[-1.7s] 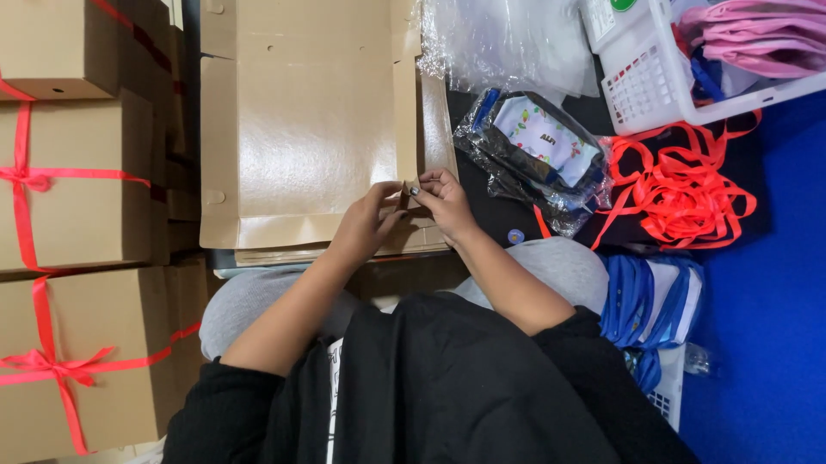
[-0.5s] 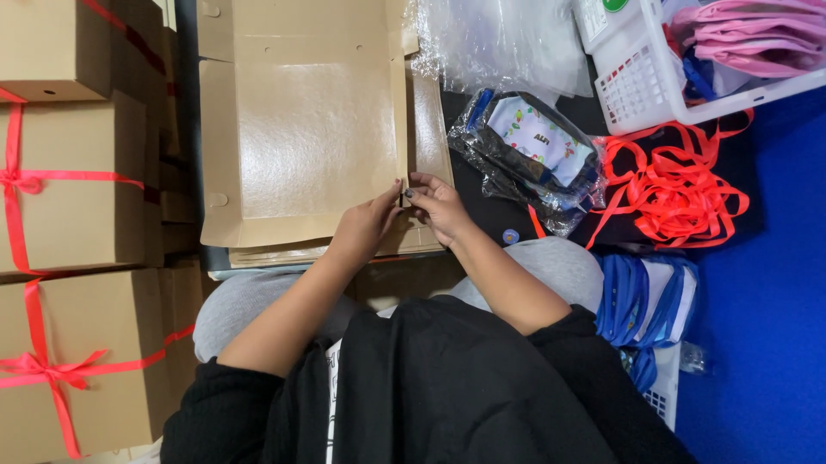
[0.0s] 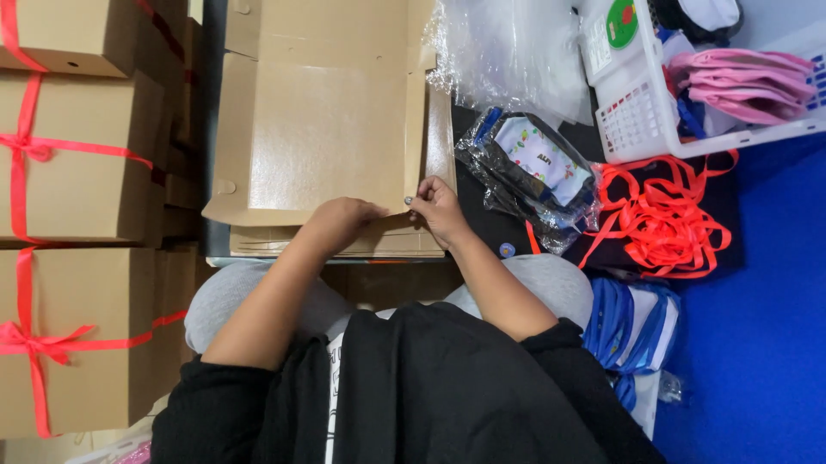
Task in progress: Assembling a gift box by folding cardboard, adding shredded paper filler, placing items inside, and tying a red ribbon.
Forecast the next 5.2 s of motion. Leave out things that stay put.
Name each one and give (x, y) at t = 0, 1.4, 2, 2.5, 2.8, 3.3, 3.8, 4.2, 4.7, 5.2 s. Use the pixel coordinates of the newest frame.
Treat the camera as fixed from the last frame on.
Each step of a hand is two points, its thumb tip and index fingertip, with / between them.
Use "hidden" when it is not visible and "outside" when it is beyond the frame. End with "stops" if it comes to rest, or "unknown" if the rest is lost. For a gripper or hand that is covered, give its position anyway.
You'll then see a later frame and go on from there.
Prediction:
brown cardboard clamshell box: (329, 85) (319, 83) (330, 80) (335, 68) (333, 68) (312, 62) (355, 56) (372, 75) (375, 36) (377, 28)
left hand: (365, 223)/(382, 217) (240, 187)/(240, 168) (256, 186)/(244, 178) (255, 184)/(253, 176) (269, 192)/(257, 200) (243, 186)/(240, 178) (356, 209)/(367, 193) (450, 197)/(460, 188) (313, 160)/(322, 103) (273, 146)/(274, 139)
right hand: (404, 201)/(419, 192) (276, 204)/(263, 184) (277, 183)/(274, 173) (275, 183)/(278, 177) (281, 189)/(274, 180) (387, 205)/(383, 204) (486, 156)/(534, 103) (439, 211)/(445, 206) (501, 123)/(515, 104) (451, 157)/(445, 137)

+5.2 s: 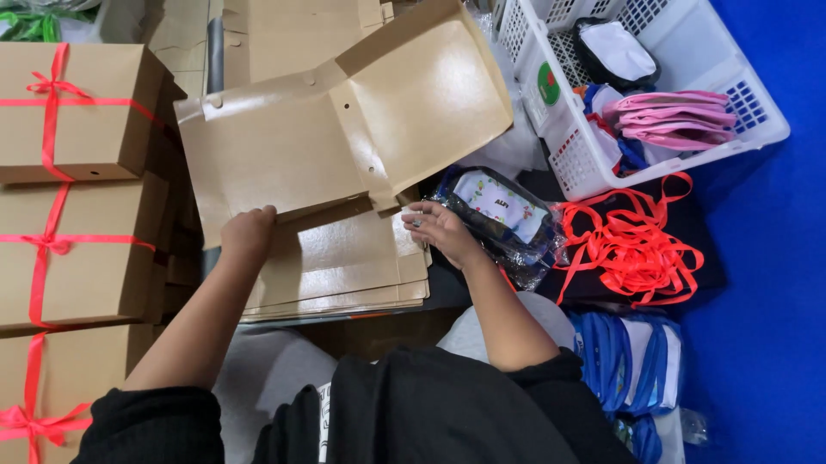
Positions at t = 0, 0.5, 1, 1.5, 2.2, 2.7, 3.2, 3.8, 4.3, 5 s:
brown cardboard clamshell box: (348, 122) (320, 120) (305, 119) (312, 115) (311, 146) (313, 143) (313, 145) (318, 138) (325, 135) (316, 140)
left hand: (264, 229)/(265, 223) (371, 209)/(380, 210) (378, 276)/(375, 243) (361, 248)/(368, 243) (370, 269)/(360, 242) (363, 252)/(367, 234) (364, 250)/(367, 226) (314, 254)/(322, 250) (252, 253)/(253, 237) (270, 242)/(239, 240)
right hand: (418, 223)/(412, 205) (376, 261)/(388, 210) (381, 237)/(386, 229) (387, 226)/(388, 227) (377, 233)/(381, 240) (375, 235)/(380, 240) (381, 236)/(384, 236) (396, 244)/(402, 237) (377, 249)/(375, 230) (283, 258)/(270, 249)

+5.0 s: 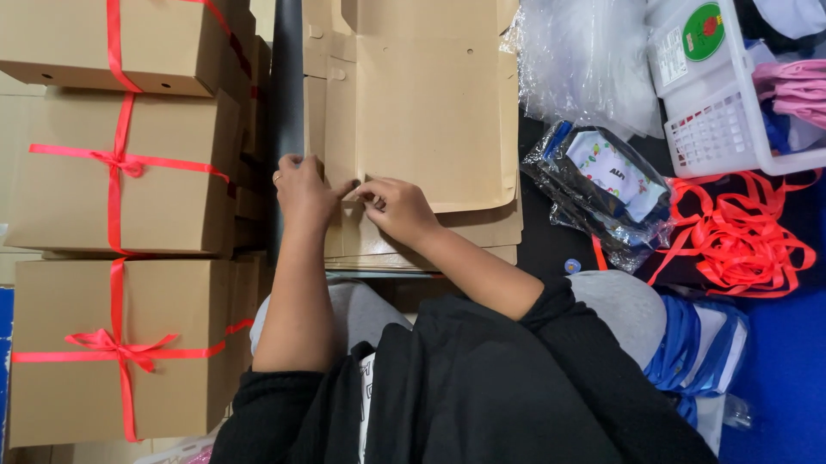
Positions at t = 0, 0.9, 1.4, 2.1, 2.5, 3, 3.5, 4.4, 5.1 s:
brown cardboard clamshell box: (426, 71) (429, 89) (429, 94) (435, 90) (434, 83) (429, 92) (407, 103) (403, 117) (398, 105)
left hand: (353, 185)/(320, 179) (358, 200)/(351, 179) (366, 206)/(353, 182) (372, 208)/(359, 182) (371, 203)/(360, 175) (373, 207)/(355, 182) (332, 229)/(322, 206) (459, 254)/(461, 200) (455, 162)/(457, 112)
right hand: (371, 206)/(359, 195) (384, 205)/(377, 199) (381, 207)/(383, 194) (382, 205)/(384, 195) (382, 200)/(381, 188) (379, 207)/(373, 198) (452, 178)/(450, 157) (494, 116)/(506, 110) (471, 141)/(475, 138)

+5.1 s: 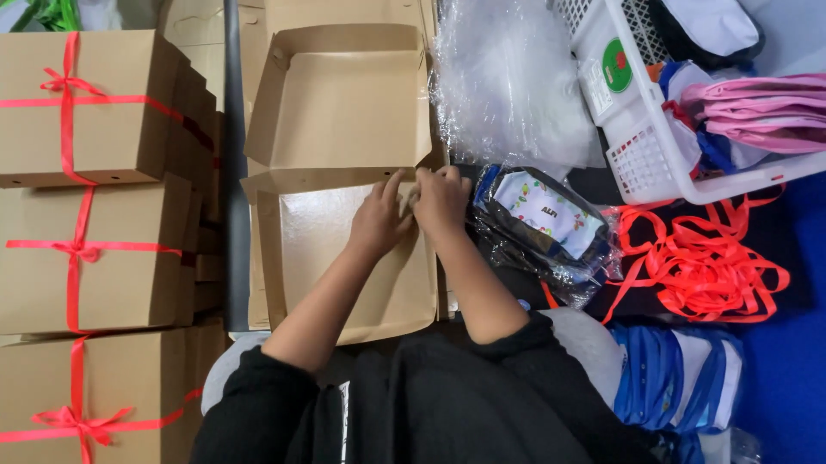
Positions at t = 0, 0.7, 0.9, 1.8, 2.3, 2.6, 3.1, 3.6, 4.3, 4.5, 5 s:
brown cardboard clamshell box: (342, 174) (342, 179) (343, 179) (343, 177) (343, 178) (344, 178) (344, 180) (354, 174) (359, 173) (353, 180) (363, 181)
left hand: (408, 218)/(401, 172) (414, 201)/(412, 196) (414, 204)/(412, 197) (415, 212)/(416, 195) (413, 208)/(414, 191) (411, 208)/(414, 194) (412, 241)/(413, 229) (266, 231)/(262, 219) (261, 222)/(268, 211) (263, 215)/(259, 198) (280, 215)/(273, 202)
right hand: (420, 197)/(422, 195) (431, 193)/(435, 173) (430, 193)/(432, 175) (422, 190)/(428, 172) (420, 192)/(425, 174) (415, 193)/(425, 182) (411, 186)/(425, 185) (314, 200)/(303, 179) (283, 167)/(282, 163) (288, 201)/(289, 195) (296, 219)/(297, 214)

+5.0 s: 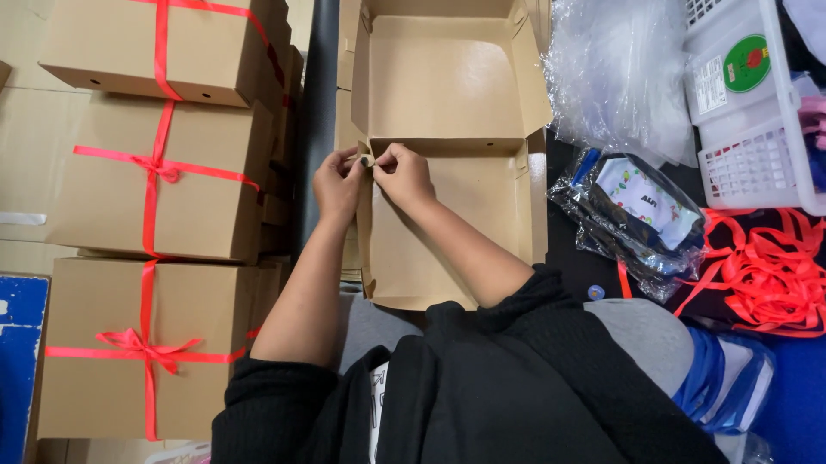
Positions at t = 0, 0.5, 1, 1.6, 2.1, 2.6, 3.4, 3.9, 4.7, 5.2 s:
brown cardboard clamshell box: (449, 144) (447, 144) (448, 145) (449, 146) (452, 149) (468, 183) stops
left hand: (362, 164)/(357, 150) (363, 164)/(356, 151) (362, 164)/(357, 153) (365, 164)/(362, 151) (364, 167)/(367, 163) (397, 194)/(393, 157) (609, 303)/(635, 298) (518, 259)/(548, 234) (520, 258)/(553, 238) (515, 259)/(555, 239)
right hand: (378, 172)/(380, 166) (372, 163)/(375, 156) (368, 170)/(371, 160) (376, 167)/(376, 162) (382, 176)/(383, 167) (536, 282)/(535, 271) outside (654, 453)/outside outside outside

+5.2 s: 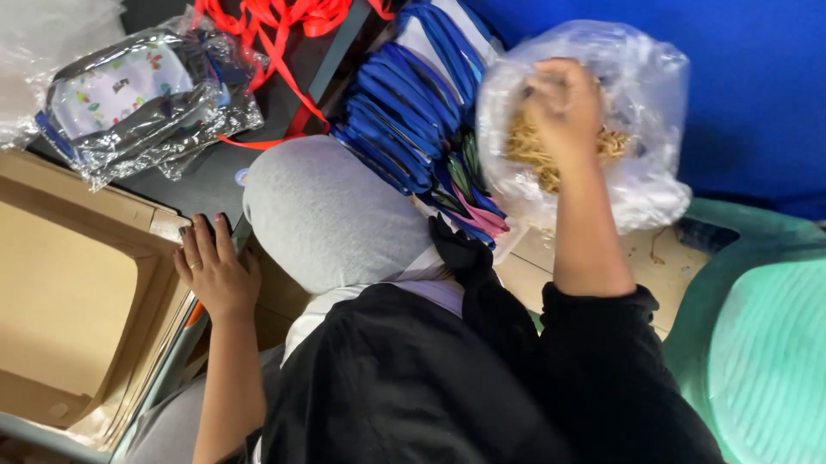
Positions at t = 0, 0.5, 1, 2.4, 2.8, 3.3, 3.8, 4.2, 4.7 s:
clear plastic bag of shredded paper: (583, 129) (578, 150) (546, 173) stops
bunch of tan shredded paper: hidden (550, 153) (516, 177) (432, 171) (341, 160) (284, 198) (362, 188) (319, 211) (229, 236)
left hand: (245, 253)/(219, 215) (263, 234)/(259, 212) (368, 234)/(379, 211) (446, 161)/(431, 111) (257, 156)/(275, 138) (171, 182)/(193, 167) (311, 169)/(332, 141) (256, 207)/(248, 166) (138, 244)/(146, 190)
right hand: (532, 103)/(543, 67) (534, 183)/(542, 132) (537, 165)/(526, 142) (480, 213)/(466, 169) (525, 156)/(519, 138) (621, 128)/(621, 93) (446, 240)/(419, 175) (596, 113)/(592, 100) (576, 165)/(562, 149)

